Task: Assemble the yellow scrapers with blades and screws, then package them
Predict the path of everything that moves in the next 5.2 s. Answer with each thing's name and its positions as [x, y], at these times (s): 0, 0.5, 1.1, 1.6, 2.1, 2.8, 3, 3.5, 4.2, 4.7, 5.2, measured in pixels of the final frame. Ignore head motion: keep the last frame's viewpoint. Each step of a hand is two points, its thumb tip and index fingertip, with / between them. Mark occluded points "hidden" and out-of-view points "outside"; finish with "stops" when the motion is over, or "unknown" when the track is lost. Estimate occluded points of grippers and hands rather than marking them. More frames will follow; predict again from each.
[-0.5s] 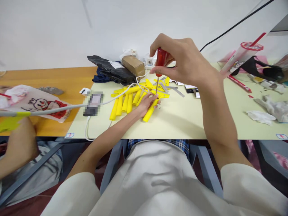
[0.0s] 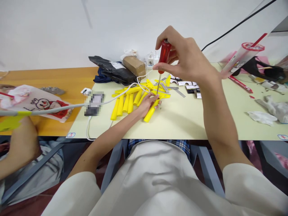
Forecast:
red-handled screwdriver: [162, 66] [170, 62] [169, 63] [170, 64] [169, 65] [171, 63] [175, 64] [169, 68] [170, 66] [167, 63] [168, 64]
right hand: [156, 72]/[155, 53] [171, 74]/[163, 50] [166, 70]/[165, 54] [171, 68]/[170, 57] [170, 72]/[168, 56] [167, 67]/[168, 55] [171, 70]/[167, 54] [169, 73]/[173, 63] [169, 72]/[169, 59] [164, 69]/[167, 54] [162, 68]/[170, 53]

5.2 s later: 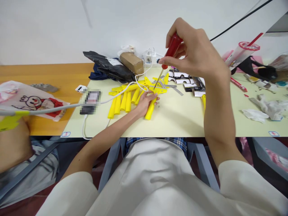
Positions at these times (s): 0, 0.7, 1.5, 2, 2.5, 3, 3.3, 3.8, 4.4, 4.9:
red-handled screwdriver: [167, 61] [169, 64] hidden hidden outside hidden outside outside [223, 110] [189, 93]
yellow scraper: [152, 106] [151, 106] [153, 107] [151, 107] [155, 104] [178, 93] [175, 92] [178, 109] [196, 111] [167, 101]
left hand: [159, 94]/[151, 93] [159, 95]/[151, 92] [162, 96]/[154, 92] [160, 96]/[153, 93] [166, 96]/[157, 89] [170, 100]/[184, 95] [168, 100]/[181, 90] [187, 98]/[184, 94] [200, 102]/[190, 93] [169, 92]/[162, 81]
right hand: [161, 65]/[169, 49] [155, 72]/[163, 51] [173, 74]/[181, 49] [166, 82]/[164, 60] unknown

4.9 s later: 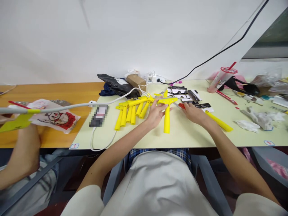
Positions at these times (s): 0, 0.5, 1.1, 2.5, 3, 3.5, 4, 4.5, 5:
red-handled screwdriver: [184, 107] [198, 116] stops
yellow scraper: [167, 113] [158, 112] [158, 110] [162, 98] [154, 93] [152, 91] [153, 94] [154, 94] [158, 95]
black and white card sleeve: hidden [191, 95] [186, 88] [167, 114] [164, 104] [165, 101] [165, 105] [164, 105] [168, 105]
left hand: [168, 106]/[162, 97] [158, 105]/[154, 97] [159, 102]/[153, 92] [158, 90]/[151, 80] [146, 87]/[141, 85] [147, 87]/[141, 83] [148, 87]/[145, 85] [150, 89]/[145, 85] [154, 89]/[147, 85]
right hand: [182, 109]/[183, 106] [182, 101]/[183, 98] [185, 85]/[183, 85] [166, 108]/[163, 107] [173, 91]/[167, 100] [166, 104]/[164, 104] [167, 108]/[164, 106] [166, 102]/[163, 105] [167, 98]/[167, 102]

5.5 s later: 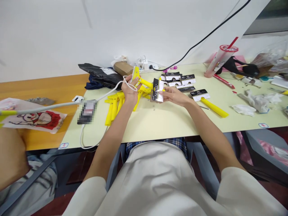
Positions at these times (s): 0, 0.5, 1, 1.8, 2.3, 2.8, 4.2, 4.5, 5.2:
red-handled screwdriver: [193, 104] [193, 104] [193, 104] [193, 104] [193, 104] [193, 104] [176, 89] [174, 79] [164, 90]
yellow scraper: [145, 82] [146, 83] [149, 84] [165, 96] [171, 94] [170, 94] [231, 95] stops
black and white card sleeve: [158, 90] [159, 90] [160, 85] [159, 82] [171, 76] [168, 76] [214, 90] stops
yellow scraper: hidden hidden hidden hidden [138, 100] [138, 100] [139, 97] [138, 97] [145, 92]
left hand: [139, 76]/[131, 76] [140, 77]/[133, 76] [140, 77]/[136, 77] [151, 76]/[152, 79] [161, 84]/[163, 83] [158, 83]/[158, 83] [148, 99]/[150, 98] [144, 97]/[146, 95] [146, 91]/[145, 86]
right hand: [159, 93]/[159, 95] [159, 92]/[163, 95] [164, 88]/[165, 92] [160, 86]/[161, 91] [170, 80]/[168, 84] [170, 78]/[165, 86] [171, 90]/[172, 90] [168, 81]/[169, 80] [160, 93]/[161, 92]

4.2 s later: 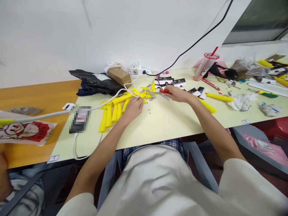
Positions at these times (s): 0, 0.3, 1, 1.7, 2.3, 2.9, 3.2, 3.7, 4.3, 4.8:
red-handled screwdriver: [169, 92] [167, 84] [158, 94] [162, 92] [147, 94] [148, 93] [149, 91] [168, 83] [163, 93] [160, 92]
yellow scraper: [134, 102] [134, 101] [140, 97] [141, 105] [136, 107] [135, 107] [135, 106] [142, 109] [147, 111] [146, 111]
yellow clamp plate: hidden hidden hidden hidden hidden hidden hidden [157, 76] [147, 91] [144, 95]
left hand: [143, 103]/[145, 101] [139, 101]/[141, 99] [141, 95]/[140, 90] [142, 94]/[141, 97] [130, 90]/[134, 96] [129, 91]/[133, 95] [129, 91]/[134, 96] [140, 95]/[141, 97] [147, 99]/[147, 100] [145, 97]/[145, 99]
right hand: [164, 94]/[165, 94] [161, 86]/[163, 84] [155, 97]/[155, 95] [159, 93]/[157, 91] [144, 97]/[142, 96] [145, 96]/[144, 94] [149, 91]/[143, 90] [155, 76]/[157, 73] [151, 87]/[154, 85] [150, 94]/[155, 96]

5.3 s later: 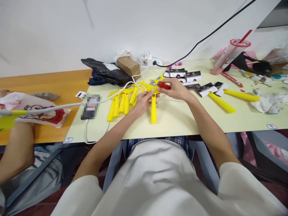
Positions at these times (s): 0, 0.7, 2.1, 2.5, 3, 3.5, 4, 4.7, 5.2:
red-handled screwdriver: [167, 88] hidden [167, 80] [163, 73] [159, 78] [160, 80] stops
yellow clamp plate: [152, 88] [153, 91] [153, 89] [154, 89] [155, 91] [158, 93] stops
left hand: [155, 90]/[155, 93] [156, 91]/[156, 93] [154, 90]/[152, 92] [156, 92]/[154, 92] [157, 94]/[156, 94] [160, 96]/[157, 96] [157, 93]/[156, 94] [159, 95]/[156, 95] [160, 96]/[156, 96]

